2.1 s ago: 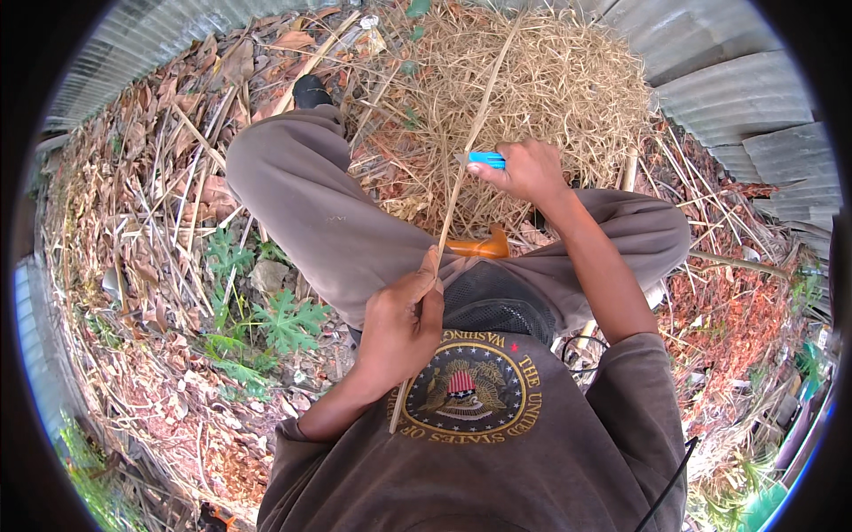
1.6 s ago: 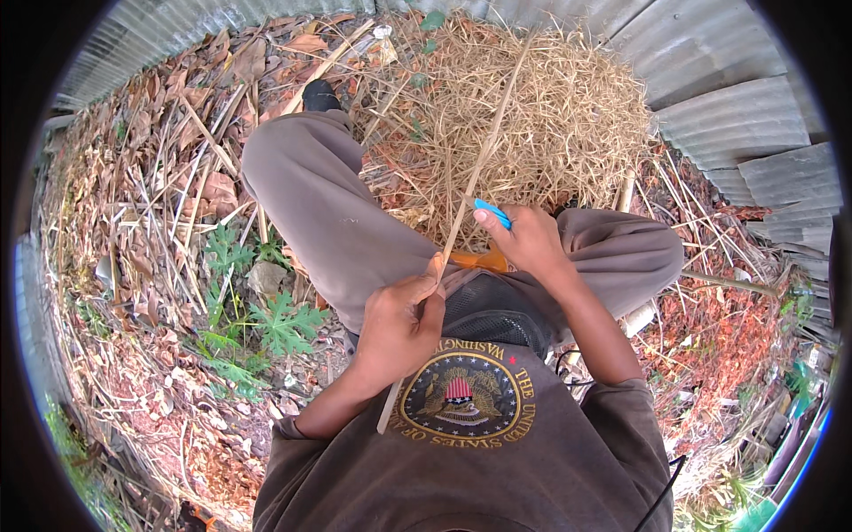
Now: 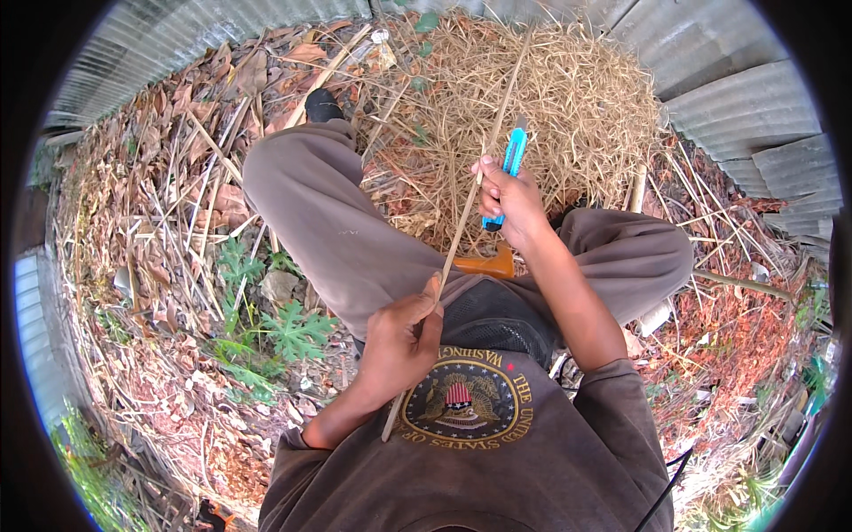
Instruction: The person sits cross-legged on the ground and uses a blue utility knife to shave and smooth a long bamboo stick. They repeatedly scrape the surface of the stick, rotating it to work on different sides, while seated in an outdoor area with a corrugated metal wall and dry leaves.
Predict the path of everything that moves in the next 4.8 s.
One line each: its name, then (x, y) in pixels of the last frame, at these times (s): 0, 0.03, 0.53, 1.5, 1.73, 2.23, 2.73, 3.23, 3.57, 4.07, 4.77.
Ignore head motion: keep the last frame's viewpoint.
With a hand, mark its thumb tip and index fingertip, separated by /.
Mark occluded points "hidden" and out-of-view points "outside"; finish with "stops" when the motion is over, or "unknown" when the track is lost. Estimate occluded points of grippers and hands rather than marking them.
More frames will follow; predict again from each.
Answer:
long thin bamboo stick: (462, 223) (462, 223) (441, 225) (458, 215) (458, 213) (457, 216) (459, 214) (459, 216) (459, 214) (459, 214) (456, 206)
blue utility knife: (506, 176) (506, 175) (591, 153) (498, 206) (502, 204) (499, 206) (500, 206) (499, 207) (501, 203) (501, 203) (513, 153)
left hand: (434, 309)/(436, 300) (434, 309)/(436, 302) (413, 297)/(422, 283) (456, 231)/(463, 226) (456, 230)/(462, 228) (456, 235)/(463, 229) (458, 234)/(463, 230) (458, 235)/(463, 226) (456, 235)/(459, 248) (457, 235)/(462, 244) (456, 230)/(463, 228)
right hand: (485, 159)/(476, 172) (485, 159)/(477, 172) (571, 143)/(575, 156) (470, 206)/(507, 226) (475, 205)/(510, 222) (473, 208)/(509, 222) (473, 209)/(507, 219) (472, 211)/(507, 216) (474, 207)/(510, 215) (476, 206)/(510, 213) (489, 168)/(528, 161)

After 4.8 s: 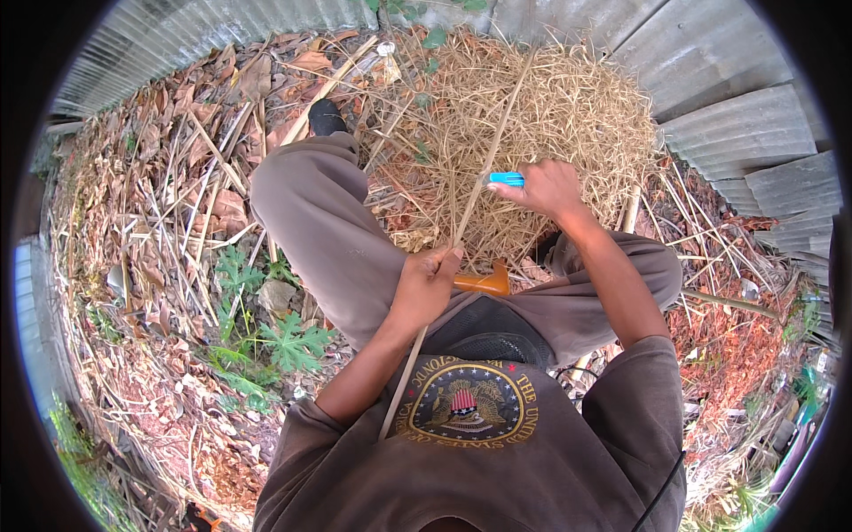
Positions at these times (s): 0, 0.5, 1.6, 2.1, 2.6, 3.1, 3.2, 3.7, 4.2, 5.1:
long thin bamboo stick: (461, 231) (451, 242) (467, 242) stops
blue utility knife: (515, 180) (533, 189) (513, 193) (509, 211) (505, 232) (507, 230) (507, 230) (521, 198) (502, 225) (503, 220)
left hand: (460, 255)/(466, 252) (450, 248)/(461, 250) (464, 258)/(472, 255) (460, 258)/(468, 257) (463, 259)/(466, 270) (461, 260)/(469, 264) (460, 261)/(469, 263) (470, 262)/(477, 257) stops
right hand: (493, 194)/(529, 187) (537, 155)/(535, 203) (491, 201)/(527, 201) (525, 180)/(536, 220) (478, 236)/(516, 246) (482, 234)/(517, 242) (483, 234)/(516, 242) (497, 201)/(530, 211) (476, 230)/(511, 238) (477, 229)/(514, 228)

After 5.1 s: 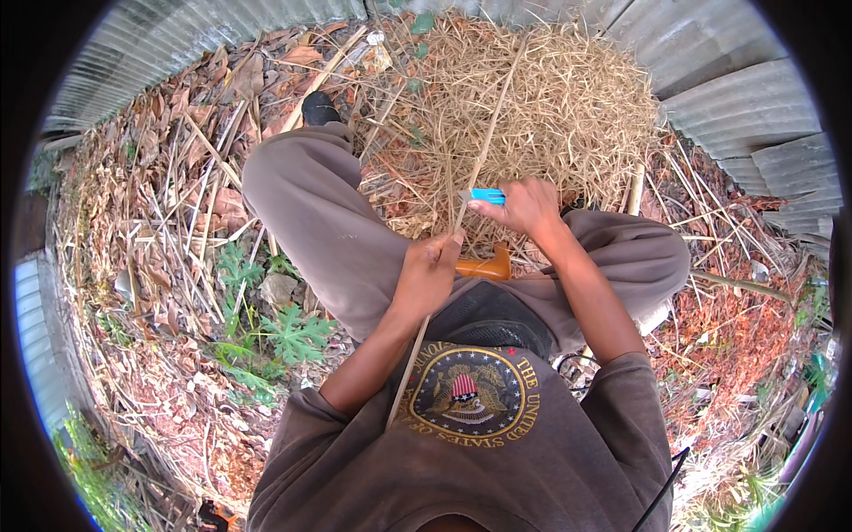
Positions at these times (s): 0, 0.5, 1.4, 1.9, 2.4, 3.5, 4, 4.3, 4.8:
blue utility knife: (497, 197) (494, 227) (500, 217) (501, 212) (500, 212) (501, 206) (511, 173) (509, 199) (503, 203)
right hand: (469, 207)/(509, 205) (488, 192)/(500, 248) (476, 213)/(508, 232) (476, 207)/(507, 228) (476, 208)/(507, 228) (476, 209)/(512, 220) (488, 175)/(527, 186) (482, 189)/(516, 219) (479, 208)/(516, 220)

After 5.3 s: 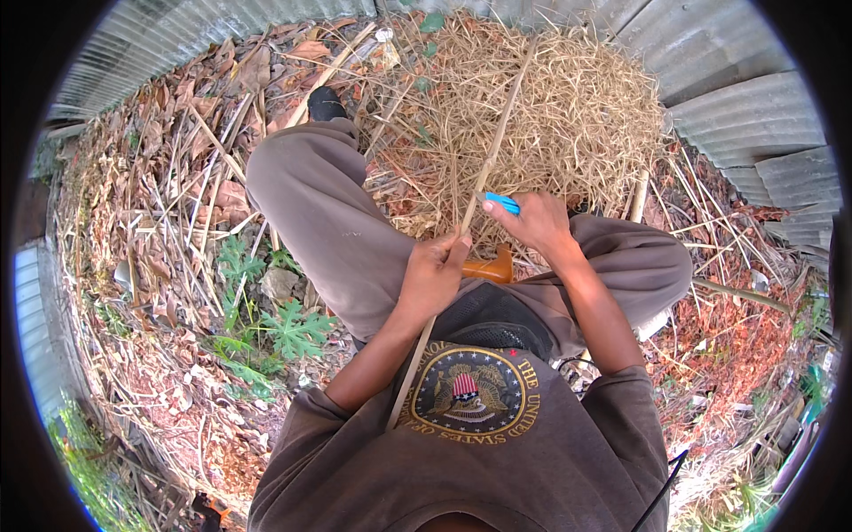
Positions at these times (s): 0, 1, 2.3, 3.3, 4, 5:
left hand: (467, 242)/(472, 235) (465, 242)/(469, 239) (469, 244)/(471, 242) (459, 239)/(471, 239) (457, 246)/(457, 250) (468, 245)/(468, 248)
right hand: (485, 207)/(521, 220) (485, 211)/(518, 218) (483, 208)/(516, 218) (477, 211)/(510, 219) (477, 209)/(520, 211) (489, 204)/(531, 190)

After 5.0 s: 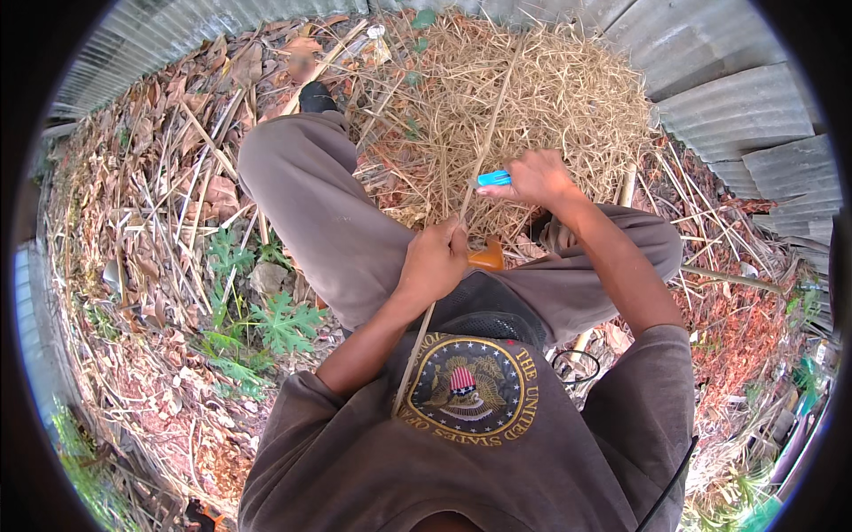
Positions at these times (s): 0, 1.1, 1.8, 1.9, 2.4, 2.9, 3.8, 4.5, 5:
blue utility knife: (502, 178) (500, 208) (505, 184) (497, 214) (504, 176) (507, 179) (518, 152) (518, 191) (491, 196)
left hand: (461, 230)/(460, 234) (464, 232)/(463, 233) (461, 230)/(462, 232) (465, 231)/(465, 233) (463, 228)/(462, 233) (459, 222)/(459, 229) (469, 218)/(464, 232) (452, 213)/(462, 215) (450, 216)/(458, 229)
right hand: (480, 191)/(522, 179) (480, 189)/(495, 221) (483, 186)/(513, 198) (483, 185)/(507, 208) (484, 184)/(522, 183) (493, 184)/(519, 180) (501, 164)/(534, 158) (496, 181)/(520, 201) (470, 195)/(501, 210)

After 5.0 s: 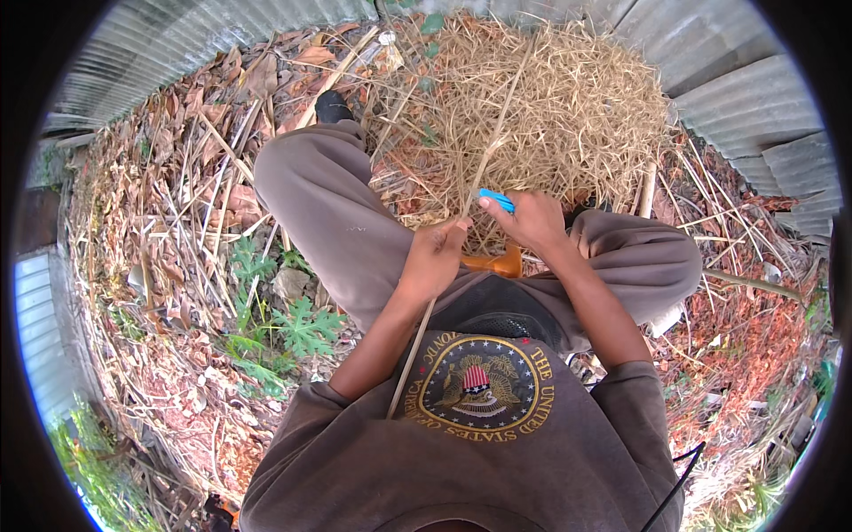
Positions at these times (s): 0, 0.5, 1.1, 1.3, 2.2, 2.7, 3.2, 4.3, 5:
blue utility knife: (505, 202) (510, 188) (515, 172) (512, 199) (512, 193) (510, 77) (506, 193) (522, 186) (513, 169)
left hand: (463, 224)/(471, 237) (467, 230)/(465, 243) (469, 228)/(467, 241) (473, 233)/(473, 239) (474, 239)/(475, 235) (467, 250)/(469, 254) (460, 242)/(464, 240) stops
right hand: (483, 203)/(516, 216) (489, 194)/(522, 197) (490, 181)/(527, 178) (497, 176)/(512, 208) (494, 189)/(525, 206) (495, 87)/(542, 93) (485, 189)/(516, 209) (534, 163)/(517, 202) (484, 160)/(494, 166)

